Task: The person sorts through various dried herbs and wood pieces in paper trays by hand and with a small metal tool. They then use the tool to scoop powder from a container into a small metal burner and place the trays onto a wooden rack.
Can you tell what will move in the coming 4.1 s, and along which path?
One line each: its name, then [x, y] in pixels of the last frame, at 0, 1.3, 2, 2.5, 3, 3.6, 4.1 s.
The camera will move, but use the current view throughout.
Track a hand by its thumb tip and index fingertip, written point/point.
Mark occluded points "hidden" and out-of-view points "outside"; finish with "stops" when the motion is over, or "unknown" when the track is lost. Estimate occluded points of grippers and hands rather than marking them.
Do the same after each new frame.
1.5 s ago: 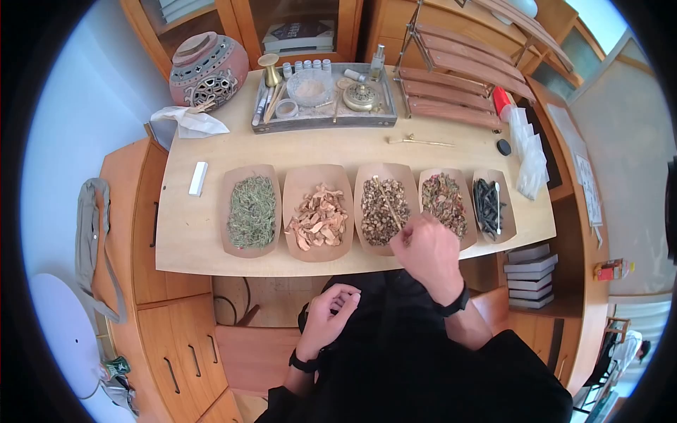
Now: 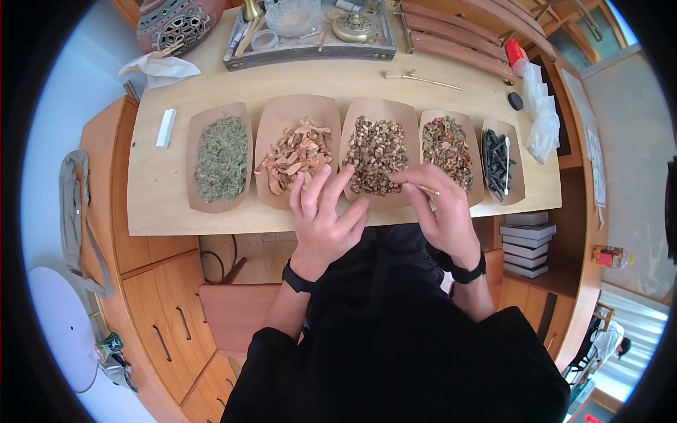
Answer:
thin brass stirring tool: [410, 183] [434, 200] [432, 191] [413, 168] [411, 210] [419, 208] [435, 185]
right hand: [406, 188]/[399, 177] [431, 200]/[423, 186] [430, 190]/[423, 175] [409, 171]/[403, 157] [402, 211]/[399, 199] [412, 207]/[407, 198] [430, 184]/[425, 174]

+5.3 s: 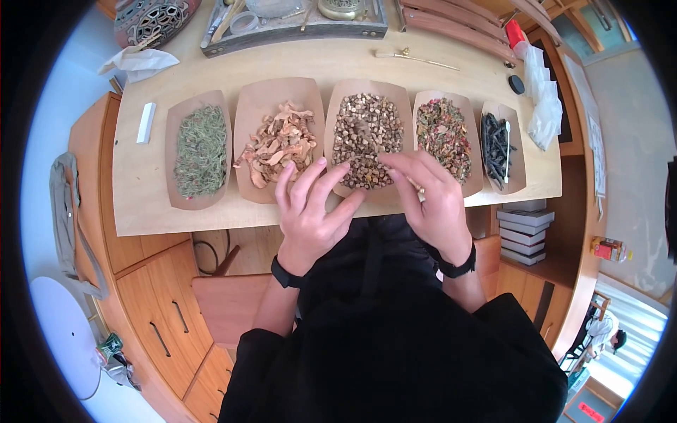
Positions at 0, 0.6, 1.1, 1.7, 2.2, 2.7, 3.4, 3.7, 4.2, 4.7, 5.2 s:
thin brass stirring tool: [400, 172] [400, 192] [418, 202] [412, 202] [423, 188] [508, 197] [480, 168] [493, 184] [489, 165] [479, 195] [492, 193]
left hand: [351, 197]/[357, 194] [353, 196]/[359, 195] [352, 196]/[358, 192] [352, 196]/[358, 194] [353, 196]/[358, 194] [416, 211]/[423, 203] [423, 197]/[435, 195] stops
right hand: [396, 175]/[388, 160] [390, 196]/[383, 183] [413, 202]/[406, 192] [410, 206]/[401, 191] [418, 190]/[411, 176] [510, 198]/[503, 193] [480, 171]/[475, 160] [495, 187]/[490, 177] [491, 168]/[486, 156] [480, 198]/[475, 187] [494, 191]/[488, 184]

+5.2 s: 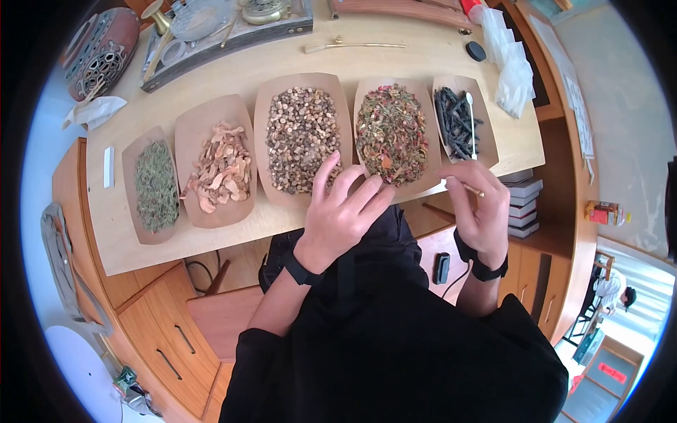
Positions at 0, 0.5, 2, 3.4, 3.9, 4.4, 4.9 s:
thin brass stirring tool: [450, 179] [443, 173] [431, 168] [442, 152] [435, 160] [429, 168] [425, 182]
right hand: [451, 176]/[443, 170] [445, 171]/[436, 162] [439, 172]/[426, 158] [440, 152]/[433, 143] [433, 162]/[428, 153] [432, 174]/[423, 165] [429, 187]/[418, 177]

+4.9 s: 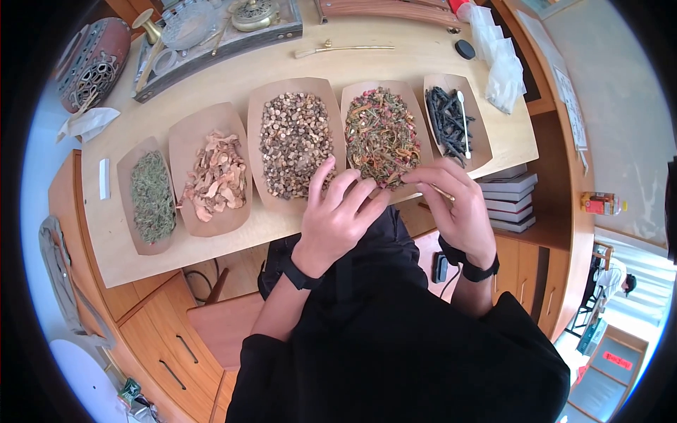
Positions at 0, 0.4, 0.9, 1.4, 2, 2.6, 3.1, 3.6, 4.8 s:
thin brass stirring tool: [419, 182] [439, 160] [464, 159] [139, 206] [132, 214] [132, 216] [123, 204] [140, 240] [143, 229]
left hand: [368, 202]/[384, 194] [368, 202]/[384, 194] [382, 228]/[384, 209] [153, 250]/[125, 258] [134, 239]/[141, 252] [143, 244]/[144, 261] [140, 241]/[145, 261] stops
right hand: [423, 186]/[412, 177] [440, 163]/[431, 151] [498, 164]/[476, 155] [139, 228]/[130, 202] [141, 213]/[133, 217] [139, 213]/[129, 215] [133, 206]/[120, 208] [153, 241]/[138, 247] [162, 231]/[141, 240]

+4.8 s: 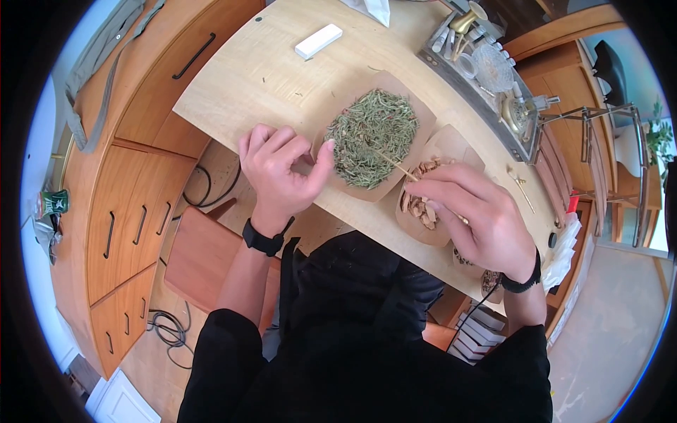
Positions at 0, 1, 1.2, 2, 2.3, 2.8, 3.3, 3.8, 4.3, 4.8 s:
thin brass stirring tool: [417, 181] [419, 177] [400, 191] [395, 185] [388, 207] [411, 151] [391, 225] [420, 174] [395, 196] [376, 212]
left hand: [324, 143]/[305, 167] [328, 145]/[307, 164] [331, 152]/[306, 172] [323, 162]/[302, 187] [326, 163]/[303, 186] [331, 163]/[308, 189] [329, 166]/[304, 192] [331, 169]/[304, 194] [335, 173]/[305, 198] [335, 175]/[306, 199]
right hand: [437, 208]/[416, 190] [434, 207]/[420, 187] [424, 215]/[411, 201] [428, 225]/[414, 207] [426, 243]/[410, 223] [446, 189]/[432, 162] [428, 266]/[418, 242] [452, 208]/[444, 182] [427, 242]/[422, 221] [414, 248]/[411, 231]

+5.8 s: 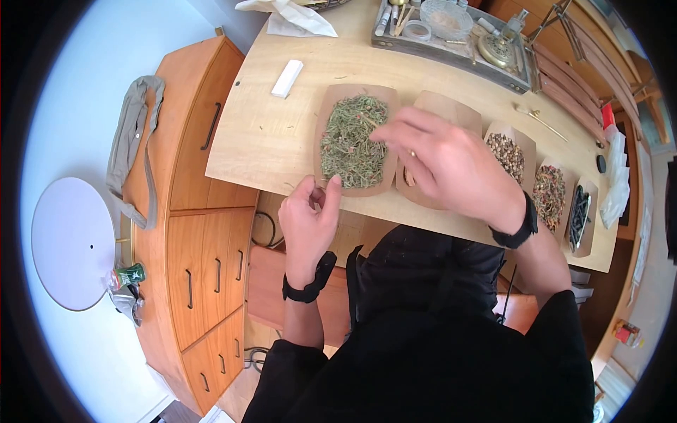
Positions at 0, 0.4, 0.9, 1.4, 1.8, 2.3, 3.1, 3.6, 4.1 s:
thin brass stirring tool: [381, 140] [383, 155] [357, 178] stops
small brass tool rest: [534, 112] [534, 112] [534, 112] [534, 112] [534, 112] [534, 112] [534, 112] [542, 112] [577, 125]
left hand: [336, 179]/[320, 206] [336, 180]/[320, 206] [337, 180]/[321, 205] [334, 181]/[325, 201] [356, 219]/[347, 227] [434, 214]/[439, 207] [445, 236]/[452, 230] [435, 230]/[439, 219] [460, 238]/[463, 232]
right hand: [411, 155]/[391, 141] [414, 188]/[396, 172] [379, 216]/[373, 195] [381, 219]/[373, 199] [448, 285]/[448, 274] [483, 283]/[485, 274] [569, 131]/[569, 122] [547, 108]/[546, 106] [585, 199]/[586, 188]

